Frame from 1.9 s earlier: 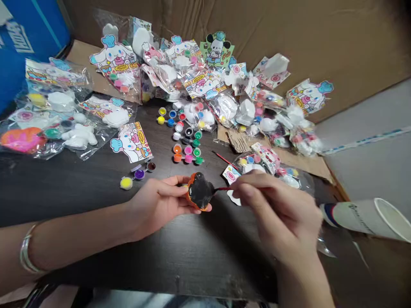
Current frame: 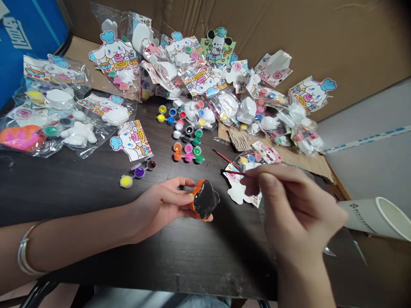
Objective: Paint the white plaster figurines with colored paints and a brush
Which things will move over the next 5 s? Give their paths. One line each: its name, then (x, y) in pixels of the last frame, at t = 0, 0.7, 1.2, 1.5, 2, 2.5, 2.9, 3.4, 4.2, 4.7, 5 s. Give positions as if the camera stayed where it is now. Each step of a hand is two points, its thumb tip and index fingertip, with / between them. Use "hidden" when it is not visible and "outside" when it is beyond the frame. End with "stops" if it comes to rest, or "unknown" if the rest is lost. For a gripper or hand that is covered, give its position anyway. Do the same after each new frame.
red paintbrush with black-coated tip: (239, 173) (226, 179) (230, 194) (235, 198) (227, 196) (222, 196) (237, 194) (230, 199) (224, 215) (218, 207) (217, 198)
left hand: (199, 199)/(203, 189) (196, 198)/(203, 189) (198, 200)/(203, 189) (198, 200)/(203, 190) (197, 200)/(202, 189) (197, 197)/(202, 188) (197, 196)/(204, 187) (196, 195)/(201, 187) (199, 193)/(198, 185) stops
right hand: (259, 180)/(245, 186) (244, 183)/(235, 191) (247, 185)/(238, 200) (251, 187)/(242, 203) (245, 187)/(236, 203) (243, 191)/(234, 205) (261, 191)/(248, 202) (249, 191)/(236, 204) (243, 220)/(228, 230) (234, 215)/(223, 226) (239, 213)/(224, 215)

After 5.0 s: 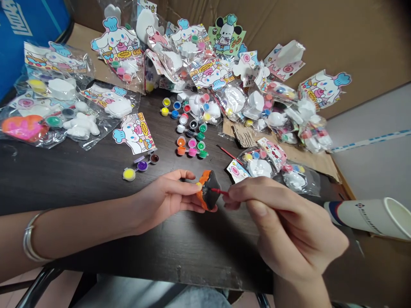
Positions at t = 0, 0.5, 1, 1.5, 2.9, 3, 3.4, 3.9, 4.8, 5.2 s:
orange tiger plaster figurine: (209, 190) (209, 190) (210, 192) (209, 194) (210, 198) (210, 197) (211, 199) (210, 197) (210, 197) (210, 203)
red paintbrush with black-coated tip: (222, 192) (226, 192) (230, 191) (229, 190) (228, 203) (234, 190) (231, 215) (234, 211) (251, 190) (254, 198)
left hand: (203, 187)/(198, 179) (203, 191)/(198, 177) (205, 192)/(198, 178) (206, 198)/(200, 179) (201, 200)/(199, 184) (200, 201)/(199, 183) (202, 202)/(199, 182) (200, 196)/(203, 184) (199, 193)/(203, 184) (200, 193)/(209, 193)
right hand: (245, 208)/(231, 209) (251, 203)/(240, 210) (263, 199)/(250, 205) (250, 197)/(245, 211) (253, 201)/(245, 217) (256, 196)/(250, 208) (248, 208)/(244, 225) (255, 201)/(247, 217) (286, 192)/(277, 194) (282, 194)/(268, 200)

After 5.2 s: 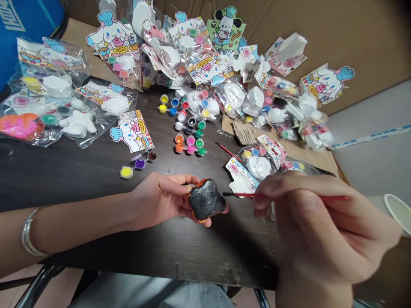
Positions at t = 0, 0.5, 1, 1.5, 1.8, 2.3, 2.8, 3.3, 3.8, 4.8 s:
orange tiger plaster figurine: (206, 200) (204, 196) (202, 189) (195, 174) (198, 172) (199, 169) (200, 168) (202, 169) (203, 169) (207, 178)
red paintbrush with black-coated tip: (249, 195) (236, 184) (227, 182) (225, 174) (247, 166) (245, 160) (254, 157) (249, 178) (244, 170) (251, 169)
left hand: (197, 190)/(206, 191) (193, 187)/(212, 190) (192, 186)/(193, 175) (189, 169)/(195, 165) (192, 169)/(199, 165) (198, 170)/(194, 162) (203, 168)/(193, 163) (207, 168)/(195, 164) (205, 166)/(197, 168) (215, 182)/(192, 167)
right hand: (278, 191)/(263, 197) (258, 188)/(245, 193) (243, 182)/(232, 192) (241, 167)/(227, 177) (250, 160)/(238, 168) (250, 160)/(239, 166) (257, 155)/(246, 159) (265, 162)/(244, 176) (255, 155)/(240, 171) (254, 158)/(244, 169)

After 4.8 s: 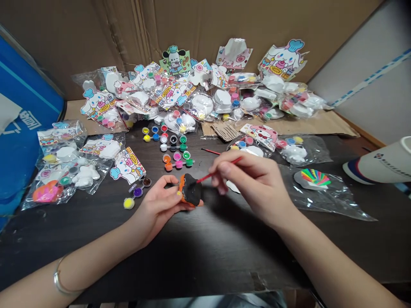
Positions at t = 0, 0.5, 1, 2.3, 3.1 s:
orange tiger plaster figurine: (190, 190) (182, 186) (190, 192) (184, 196) (184, 200)
red paintbrush with black-coated tip: (215, 173) (226, 157) (224, 152) (223, 174) (219, 191)
left hand: (191, 193)/(178, 184) (180, 196)/(170, 183) (194, 209)/(169, 183) (191, 205)/(171, 176) (179, 188)/(168, 182)
right hand: (213, 163)/(209, 175) (225, 148)/(225, 160) (224, 143)/(224, 148) (208, 166)/(221, 183) (205, 173)/(210, 170)

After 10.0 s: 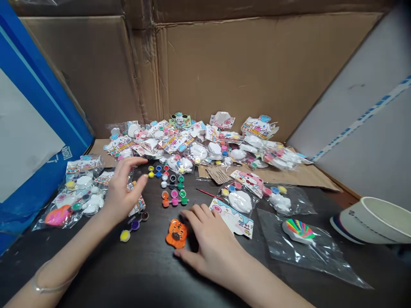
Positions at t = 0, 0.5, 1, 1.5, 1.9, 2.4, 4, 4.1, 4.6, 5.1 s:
orange tiger plaster figurine: (177, 234) (181, 235) (190, 222) (190, 228) (176, 236) stops
empty clear plastic bag: hidden hidden hidden hidden hidden (96, 162) (78, 141) (73, 134) (182, 202) (174, 202)
left hand: (144, 172)/(146, 163) (145, 192)/(146, 194) unknown
right hand: (176, 248)/(179, 218) (183, 242)/(183, 232) (191, 228)/(188, 217) (188, 236)/(184, 222) (177, 249)/(179, 233) (255, 178)/(248, 181) (236, 186)/(237, 182) (234, 188)/(235, 185) (191, 194)/(193, 201) (182, 204)/(199, 210)

